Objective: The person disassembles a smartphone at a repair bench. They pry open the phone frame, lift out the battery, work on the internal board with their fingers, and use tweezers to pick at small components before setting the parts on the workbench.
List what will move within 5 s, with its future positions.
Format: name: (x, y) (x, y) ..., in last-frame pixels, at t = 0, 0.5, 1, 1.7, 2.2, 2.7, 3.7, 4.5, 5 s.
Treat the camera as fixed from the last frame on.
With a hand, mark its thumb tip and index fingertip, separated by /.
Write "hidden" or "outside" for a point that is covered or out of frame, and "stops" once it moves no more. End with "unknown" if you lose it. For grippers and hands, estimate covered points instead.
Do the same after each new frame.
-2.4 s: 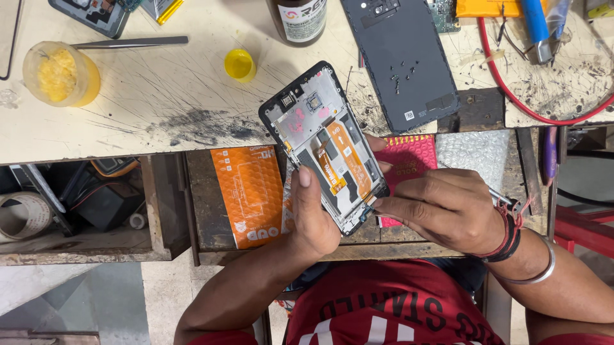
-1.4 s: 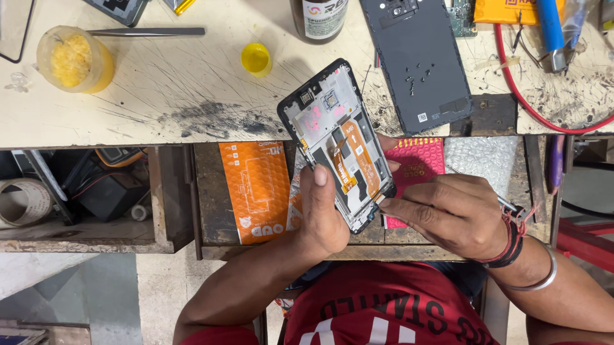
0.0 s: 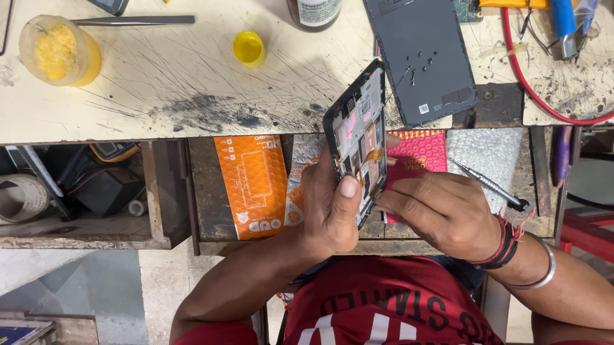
opened smartphone frame with orange flex cables: (358, 144) (355, 144) (343, 148) (240, 209) (220, 214) (224, 212) (309, 127) (361, 113) (351, 112)
long metal tweezers: (136, 20) (136, 20) (136, 20) (136, 20) (138, 27) (127, 31) (485, 207) (591, 185) (555, 200)
small charging port circuit board: (372, 203) (370, 207) (373, 206) (320, 213) (306, 211) (315, 200) (366, 195) (406, 191) (402, 186)
left hand: (350, 179)/(369, 130) (348, 181)/(369, 134) (331, 185)/(380, 137) (216, 266)/(288, 152) (197, 270)/(257, 153) (202, 261)/(243, 147) (261, 143)/(340, 95) (309, 112)/(400, 89) (309, 125)/(389, 95)
right hand: (395, 213)/(382, 193) (394, 212)/(383, 196) (402, 211)/(413, 196) (190, 61)/(176, 34) (168, 21)/(165, 5) (164, 30)/(152, 10) (470, 208)/(479, 197) (511, 201)/(548, 177) (476, 196)/(503, 184)

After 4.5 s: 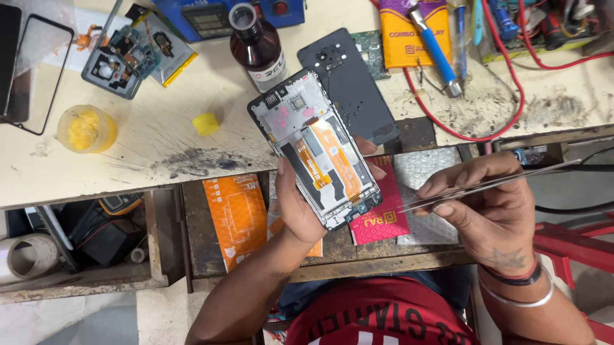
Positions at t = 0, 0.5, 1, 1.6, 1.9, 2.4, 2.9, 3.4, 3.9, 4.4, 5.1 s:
opened smartphone frame with orange flex cables: (315, 150) (308, 149) (311, 149) (312, 148) (312, 148) (311, 148) (309, 148) (307, 150) (218, 162) (108, 54) (109, 48)
long metal tweezers: (489, 185) (472, 201) (454, 210) (454, 197) (450, 189) (438, 179) (439, 183) (479, 166) (477, 154) (470, 152) (465, 155)
small charging port circuit board: (359, 208) (356, 205) (357, 205) (356, 206) (358, 206) (362, 206) (373, 221) (436, 199) (425, 182) (414, 181) (408, 184)
yellow bottle cap: (205, 124) (205, 124) (205, 124) (205, 124) (205, 124) (205, 124) (205, 124) (205, 124) (205, 124) (205, 124) (218, 124)
left hand: (273, 154)/(343, 130) (275, 163)/(338, 135) (279, 162)/(340, 139) (278, 157)/(342, 138) (276, 153)/(341, 135) (276, 154)/(338, 133) (275, 156)/(334, 133) (278, 157)/(332, 125) (203, 156)/(198, 128) (98, 42)/(67, 18) (226, 136)/(218, 112)
right hand: (443, 207)/(466, 185) (420, 207)/(439, 195) (406, 208)/(417, 199) (409, 206)/(418, 195) (411, 204)/(422, 189) (403, 197)/(419, 183) (413, 203)/(428, 189) (474, 178)/(478, 174) (465, 161)/(470, 162) (455, 161)/(462, 162) (450, 164)/(457, 163)

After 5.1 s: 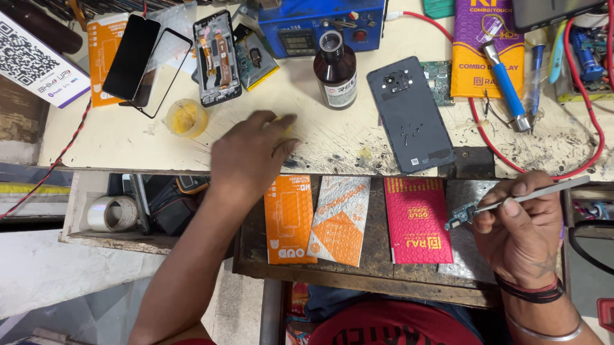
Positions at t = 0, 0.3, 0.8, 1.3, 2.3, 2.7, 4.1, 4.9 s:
long metal tweezers: (530, 196) (529, 193) (529, 194) (530, 195) (527, 197) (527, 197) (569, 205) (555, 206)
small charging port circuit board: (460, 216) (459, 212) (458, 213) (457, 212) (449, 210) (448, 209) (448, 195) (424, 214)
yellow bottle cap: (287, 129) (274, 109) (325, 24) (326, 43) (321, 49) (325, 50) hidden hidden
left hand: (291, 141)/(288, 120) (284, 126)/(281, 97) (331, 38)/(322, 11) (320, 46)/(330, 36) (323, 41)/(323, 28) (326, 48)/(323, 44) (430, 225)/(439, 204) (412, 215)/(427, 198)
right hand: (510, 203)/(519, 203) (508, 200)/(518, 199) (508, 200)/(518, 199) (508, 202)/(517, 200) (500, 201)/(513, 197) (500, 201)/(512, 196) (540, 200)/(551, 203) (518, 208)/(531, 201)

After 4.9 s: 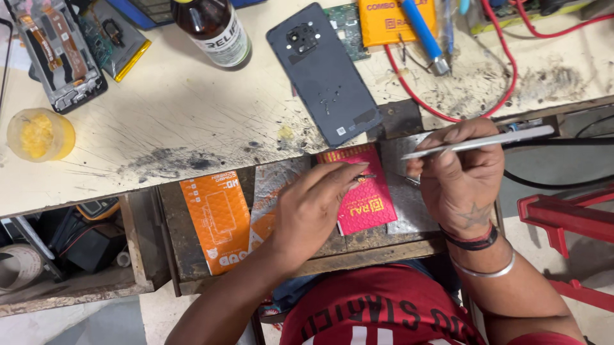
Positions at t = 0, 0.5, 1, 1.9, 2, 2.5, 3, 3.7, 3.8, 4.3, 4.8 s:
long metal tweezers: (477, 144) (462, 178) (434, 193) (429, 179) (428, 176) (425, 173) (419, 166) (432, 178) (432, 179) (425, 186) (420, 173)
small charging port circuit board: (361, 178) (353, 176) (354, 175) (353, 174) (353, 174) (352, 177) (352, 180) (352, 177) (352, 177) (351, 176) (342, 187)
left hand: (350, 182)/(361, 162) (335, 182)/(343, 170) (344, 187)/(343, 173) (339, 186)/(344, 176) (338, 186)/(343, 176) (337, 189)/(342, 179) (340, 189)/(342, 181) (341, 189)/(339, 179) (341, 189)/(339, 179) (340, 188)/(342, 179) (334, 189)/(341, 174)
right hand: (446, 153)/(456, 143) (403, 188)/(426, 175) (376, 186)/(396, 181) (372, 183)/(388, 177) (372, 183)/(387, 177) (371, 185)/(384, 178) (371, 185)/(381, 178) (378, 184)/(392, 178) (377, 184)/(391, 178) (369, 187)/(381, 181) (369, 189)/(376, 181)

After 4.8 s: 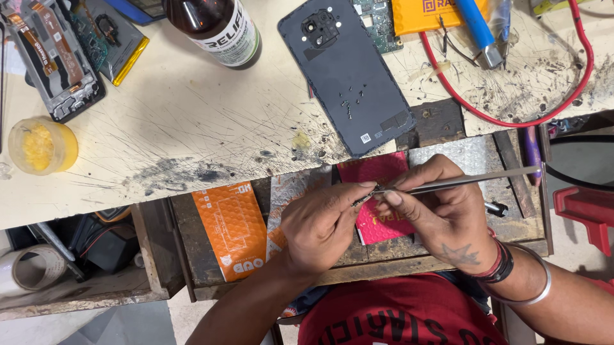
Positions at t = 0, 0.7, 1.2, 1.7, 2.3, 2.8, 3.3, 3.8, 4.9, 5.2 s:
long metal tweezers: (457, 181) (448, 170) (457, 174) (467, 201) (462, 209) (459, 207) (443, 239) (455, 188) (471, 205) (470, 206)
right hand: (396, 197)/(404, 188) (398, 192)/(405, 183) (406, 194)/(413, 186) (399, 200)/(412, 196) (394, 203)/(408, 197) (394, 202)/(404, 197) (386, 211)/(396, 204) (402, 201)/(410, 194) (404, 194)/(415, 192) (403, 195)/(412, 192)

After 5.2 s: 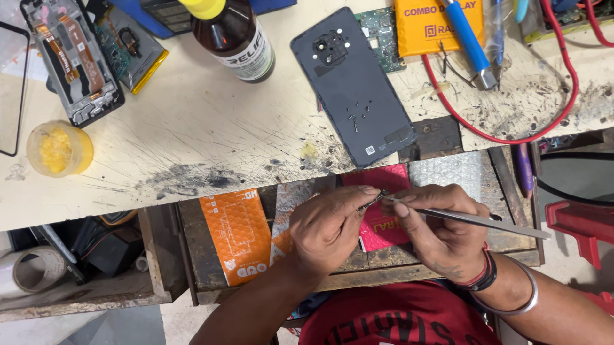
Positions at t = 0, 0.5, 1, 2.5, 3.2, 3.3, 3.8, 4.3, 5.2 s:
long metal tweezers: (466, 217) (459, 197) (470, 195) (512, 203) (500, 194) (504, 194) (492, 150) (430, 11) outside
small charging port circuit board: (373, 200) (375, 197) (367, 198) (378, 217) (69, 52) (74, 49) hidden hidden hidden
left hand: (360, 200)/(368, 191) (358, 201)/(367, 191) (355, 200)/(362, 189) (370, 216)/(371, 214) (76, 59)/(60, 40) (82, 59)/(65, 38) (303, 167)/(303, 162) (318, 167)/(325, 159) (316, 170)/(326, 161)
right hand: (403, 205)/(411, 202) (402, 202)/(411, 199) (413, 202)/(420, 197) (458, 212)/(454, 195) (445, 183)/(449, 177) (443, 182)/(446, 176) (462, 165)/(477, 166) (434, 41)/(456, 34) (600, 66)/outside

